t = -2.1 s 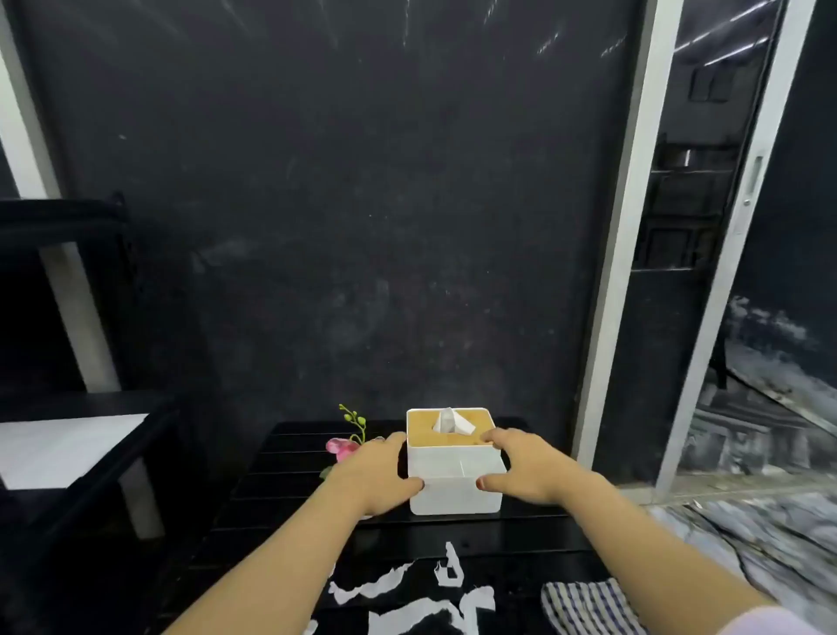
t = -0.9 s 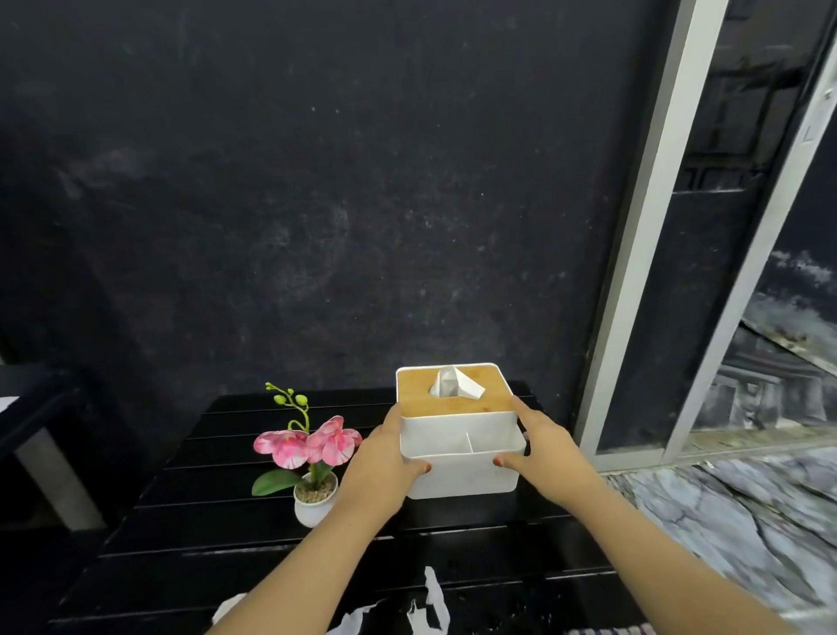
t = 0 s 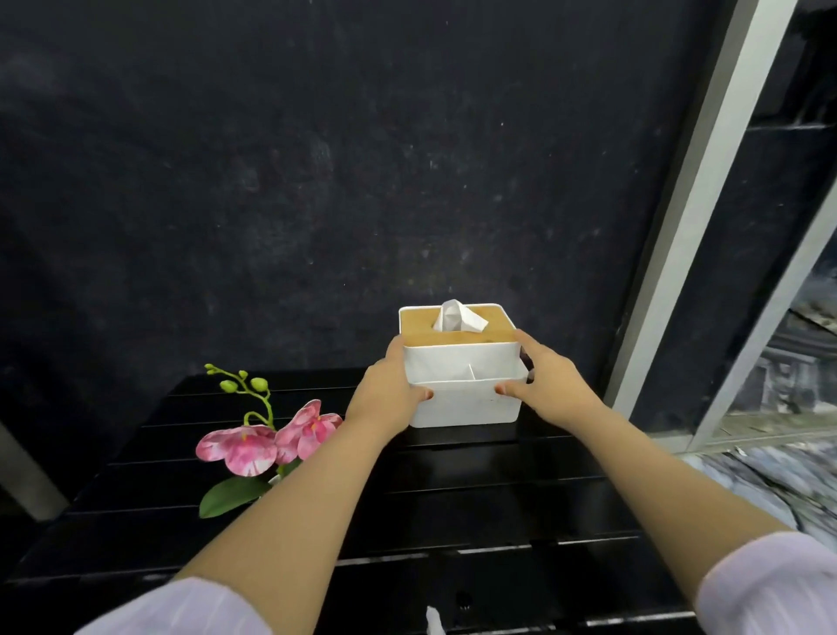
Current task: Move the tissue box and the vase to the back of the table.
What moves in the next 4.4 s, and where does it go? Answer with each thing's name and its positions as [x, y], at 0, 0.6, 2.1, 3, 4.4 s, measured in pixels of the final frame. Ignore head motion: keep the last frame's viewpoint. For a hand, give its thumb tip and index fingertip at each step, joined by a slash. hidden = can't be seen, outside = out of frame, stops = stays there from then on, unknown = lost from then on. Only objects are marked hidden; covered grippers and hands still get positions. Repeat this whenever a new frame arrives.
small white vase with pink orchid: [280, 477] [280, 477] [283, 480] [341, 391] [354, 373]
left hand: [429, 388]/[409, 337] [437, 414]/[408, 348] [311, 510]/[273, 490] [359, 409]/[339, 407] [355, 480]/[352, 446]
right hand: [491, 382]/[503, 332] [481, 396]/[498, 323] [431, 535]/[435, 481] [431, 527]/[435, 471] [433, 538]/[434, 485]

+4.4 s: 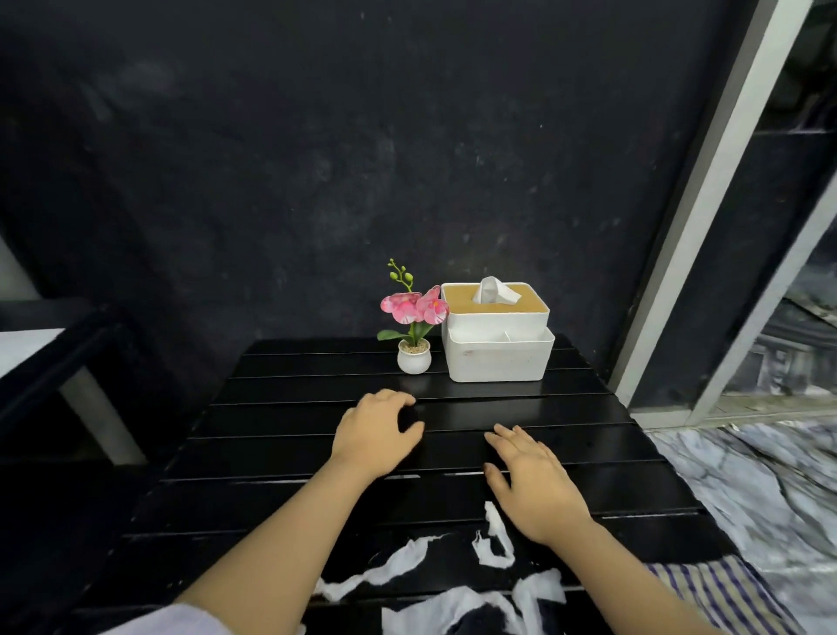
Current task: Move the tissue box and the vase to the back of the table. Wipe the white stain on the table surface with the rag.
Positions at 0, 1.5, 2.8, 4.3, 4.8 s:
blue and cream checked rag: [726, 600] outside outside [520, 586] [386, 629]
bunch of white tissue scraps: [438, 589] [438, 589] [332, 619] [349, 607] [308, 620]
left hand: [421, 415]/[414, 392] outside/[185, 631] outside/[178, 626] [201, 608]/[205, 541] [201, 607]/[206, 541]
right hand: [485, 456]/[483, 421] outside/[686, 609] outside [505, 574]/[493, 528] [382, 627]/[353, 550]

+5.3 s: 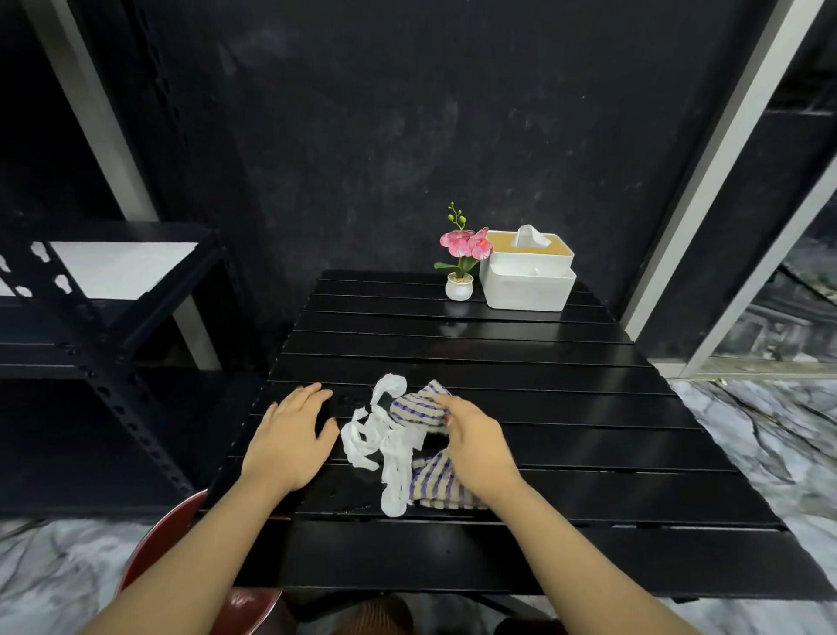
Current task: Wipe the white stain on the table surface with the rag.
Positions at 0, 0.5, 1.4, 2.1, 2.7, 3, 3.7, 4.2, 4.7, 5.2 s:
blue and cream checked rag: [441, 446] [644, 413] [445, 392] [397, 421] [503, 462] [504, 475] [378, 488] [441, 496] [511, 458] [386, 403]
bunch of white tissue scraps: [385, 440] [384, 446] [384, 446] [371, 466] [373, 456] [373, 456] [331, 450] [330, 460] stops
left hand: [333, 414]/[328, 382] [327, 373]/[329, 348] [329, 373]/[328, 347] [328, 373]/[327, 348] [298, 436]/[300, 398] [294, 451]/[294, 411] [294, 450]/[293, 410] [287, 455]/[287, 414] [268, 460]/[268, 416] [270, 454]/[268, 410]
right hand: [460, 420]/[435, 391] [659, 390]/[656, 375] [436, 374]/[419, 357] [398, 402]/[365, 387] [523, 428]/[503, 401] [506, 464]/[496, 436] [360, 485]/[374, 424] [474, 468]/[451, 427] [527, 444]/[518, 418] [392, 383]/[375, 368]

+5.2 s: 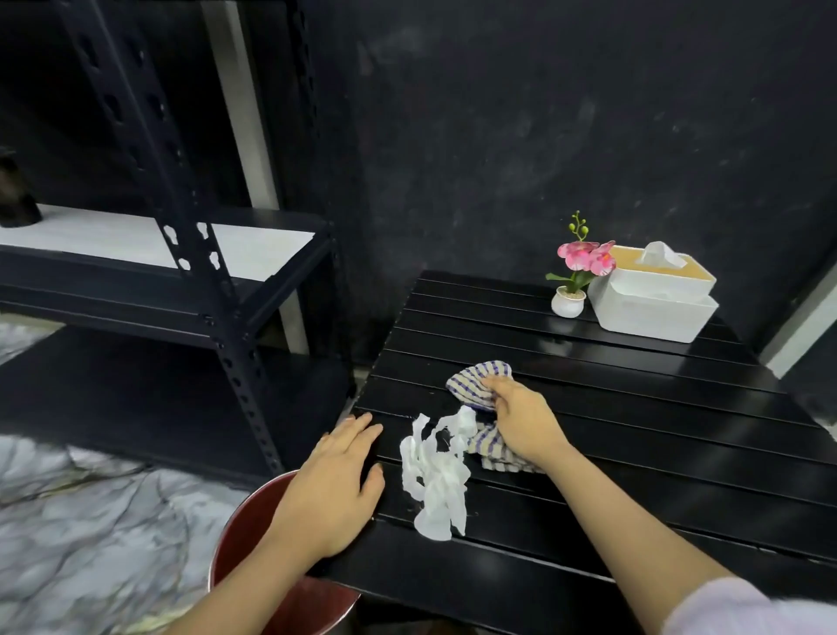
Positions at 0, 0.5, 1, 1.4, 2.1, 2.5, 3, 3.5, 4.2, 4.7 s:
blue and cream checked rag: [493, 418] [445, 432] [464, 453] [663, 539] [614, 563] [507, 538] [409, 515] [308, 521] [498, 525] [483, 523]
bunch of white tissue scraps: [438, 471] [430, 480] [425, 492] [425, 485] [425, 485] [425, 485] [377, 463] [311, 587] stops
left hand: [381, 452]/[381, 406] [380, 456]/[382, 409] [381, 456]/[381, 411] [381, 462]/[383, 418] [377, 476]/[379, 428] [377, 475]/[376, 425] [310, 454]/[305, 405] [283, 438]/[278, 392] [431, 476]/[422, 424] [430, 473]/[420, 422]
right hand: [502, 397]/[484, 378] [451, 417]/[425, 402] [476, 415]/[449, 399] [697, 495]/[663, 456] [615, 534]/[604, 485] [502, 510]/[503, 456] [396, 494]/[407, 439] [324, 462]/[309, 426] [509, 488]/[501, 446] [474, 494]/[477, 449]

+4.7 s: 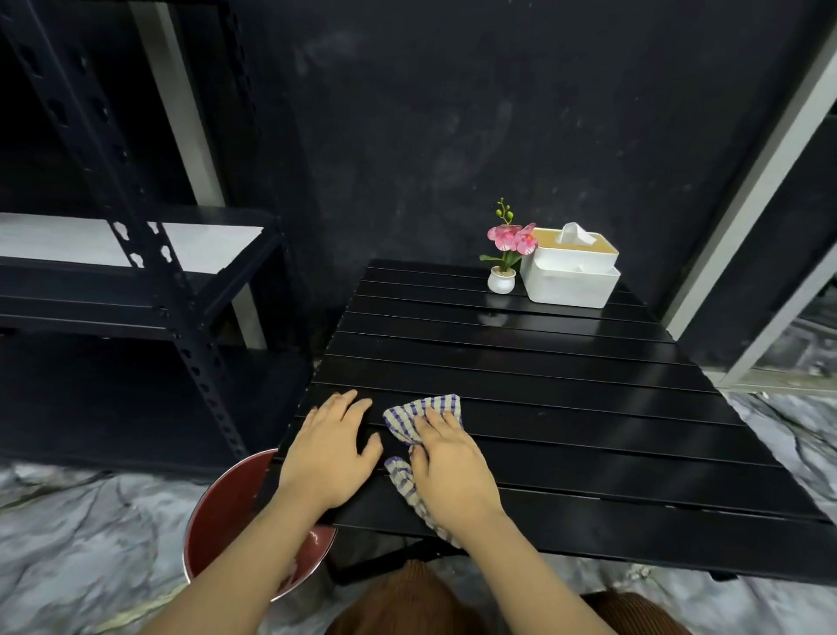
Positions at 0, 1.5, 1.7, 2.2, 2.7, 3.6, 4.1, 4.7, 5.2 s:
blue and cream checked rag: [424, 460] [456, 471] [538, 484] [577, 440] [595, 479] [619, 448] [715, 484] [654, 403] [546, 409]
left hand: [378, 427]/[368, 388] [381, 426]/[372, 389] [389, 423]/[378, 384] [444, 420]/[433, 381] [445, 422]/[433, 383] [444, 421]/[432, 384] [442, 412]/[429, 375] [394, 377]/[382, 347] [395, 377]/[384, 346]
right hand: [414, 436]/[417, 402] [460, 451]/[450, 415] [541, 468]/[525, 446] [581, 417]/[572, 395] [604, 463]/[584, 433] [627, 432]/[610, 408] [727, 475]/[713, 454] [661, 390]/[655, 377] [551, 389]/[539, 368]

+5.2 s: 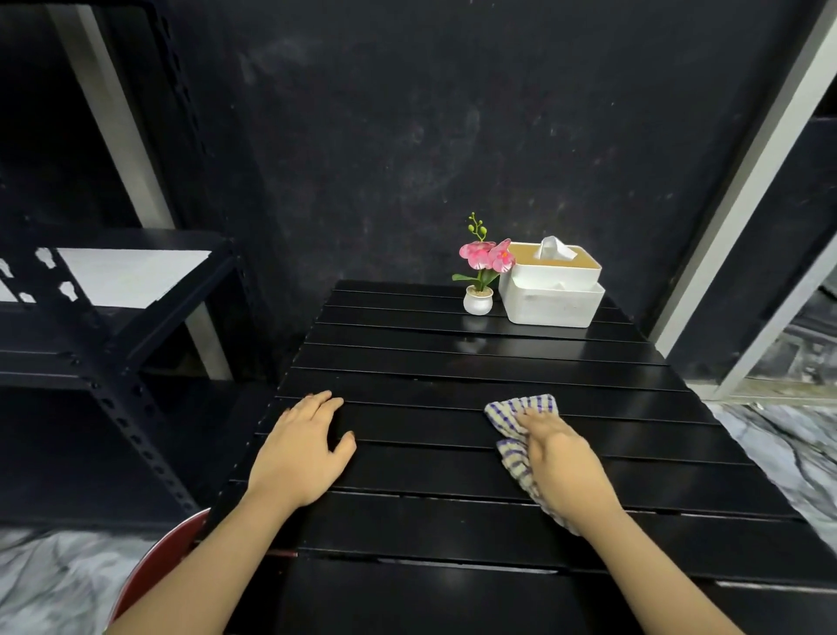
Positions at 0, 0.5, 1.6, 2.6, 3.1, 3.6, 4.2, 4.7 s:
blue and cream checked rag: [528, 454] [540, 443] [429, 471] [321, 408] [389, 424] [363, 482] [481, 494] [431, 504]
left hand: [352, 424]/[341, 386] [351, 423]/[339, 386] [314, 474]/[304, 425] [309, 476]/[303, 420] [313, 473]/[304, 423] [316, 479]/[304, 431] [325, 474]/[313, 424] [357, 485]/[343, 431]
right hand: [532, 431]/[519, 405] [544, 422]/[536, 401] [431, 442]/[426, 412] [320, 394]/[308, 375] [389, 403]/[386, 380] [361, 473]/[361, 436] [486, 465]/[478, 432] [436, 479]/[421, 442]

